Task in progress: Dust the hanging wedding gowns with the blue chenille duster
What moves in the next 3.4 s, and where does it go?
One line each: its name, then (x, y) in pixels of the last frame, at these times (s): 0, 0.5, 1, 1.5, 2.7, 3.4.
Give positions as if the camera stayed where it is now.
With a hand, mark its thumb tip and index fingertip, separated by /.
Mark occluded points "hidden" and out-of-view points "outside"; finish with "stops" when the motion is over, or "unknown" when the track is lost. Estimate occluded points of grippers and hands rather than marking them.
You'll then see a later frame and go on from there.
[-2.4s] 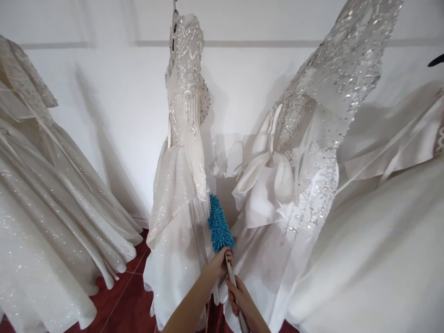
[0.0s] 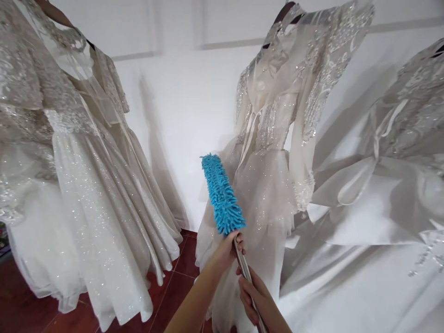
blue chenille duster with metal handle: (226, 208) (232, 220) (227, 243) (215, 221) (205, 230) (210, 201)
left hand: (242, 229)/(237, 237) (246, 238)/(243, 246) (239, 258)/(239, 263) unknown
right hand: (241, 274)/(236, 274) (251, 277)/(243, 279) (247, 296)/(242, 302) (225, 272)/(221, 276) (201, 273)/(201, 279) (201, 253)/(203, 256)

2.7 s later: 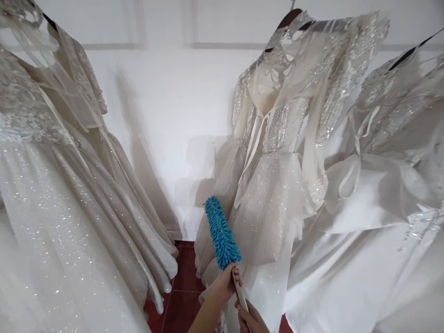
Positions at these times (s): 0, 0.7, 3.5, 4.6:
blue chenille duster with metal handle: (225, 245) (231, 212) (135, 239) (129, 249)
right hand: (237, 301)/(233, 306) (241, 280)/(239, 281) (131, 289)/(137, 293) (118, 302)/(126, 305)

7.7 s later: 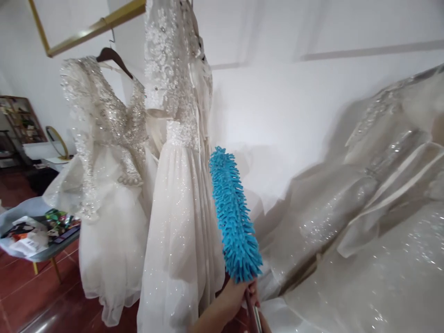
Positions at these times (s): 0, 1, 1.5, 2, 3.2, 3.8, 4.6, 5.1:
blue chenille duster with metal handle: (238, 237) (143, 221) (140, 219) (137, 218) (143, 240) (129, 206) (135, 239) (132, 222)
left hand: (256, 275)/(252, 289) (150, 245)/(143, 258) unknown

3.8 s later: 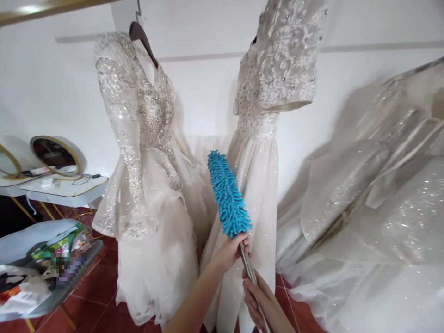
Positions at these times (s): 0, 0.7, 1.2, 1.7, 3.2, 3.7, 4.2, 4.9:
blue chenille duster with metal handle: (232, 207) (226, 242) (225, 224) (232, 208) (232, 217) (220, 246) (206, 215) (186, 203)
left hand: (250, 234)/(245, 242) (241, 261)/(237, 268) (240, 244)/(236, 250) (248, 233)/(243, 239) (245, 238)/(243, 244) (232, 261)/(232, 266) (222, 231)/(220, 237) (195, 218)/(193, 225)
right hand: (246, 278)/(240, 279) (236, 299)/(237, 306) (235, 281)/(234, 285) (238, 270)/(236, 271) (241, 271)/(240, 276) (235, 289)/(236, 301) (224, 265)/(221, 267) (185, 241)/(186, 246)

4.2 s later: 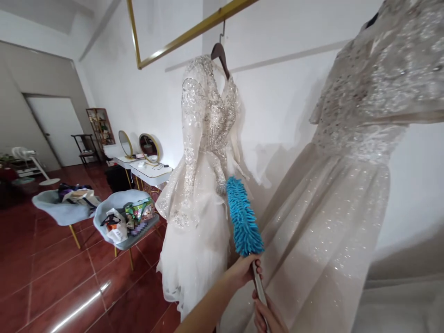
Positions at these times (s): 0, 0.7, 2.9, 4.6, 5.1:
blue chenille duster with metal handle: (246, 229) (227, 209) (235, 222) (232, 209) (228, 223)
left hand: (261, 256)/(257, 262) (233, 227)/(229, 233) (240, 241)/(236, 245) (239, 230)/(233, 235) (234, 242)/(229, 245)
right hand: (255, 297)/(250, 296) (218, 246)/(218, 251) (226, 262)/(227, 265) (224, 255)/(226, 257) (220, 261)/(221, 264)

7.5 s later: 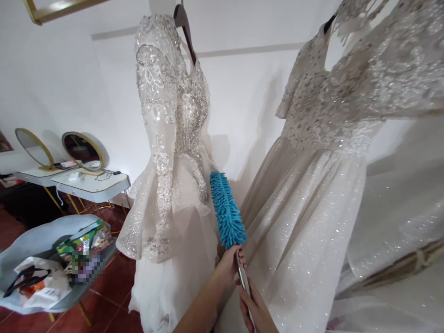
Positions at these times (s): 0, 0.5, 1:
blue chenille duster with metal handle: (230, 222) (222, 232) (226, 245)
left hand: (242, 245)/(240, 250) (233, 253)/(230, 259) (236, 264)/(235, 269)
right hand: (239, 284)/(235, 284) (228, 285)/(226, 286) (234, 299)/(233, 308)

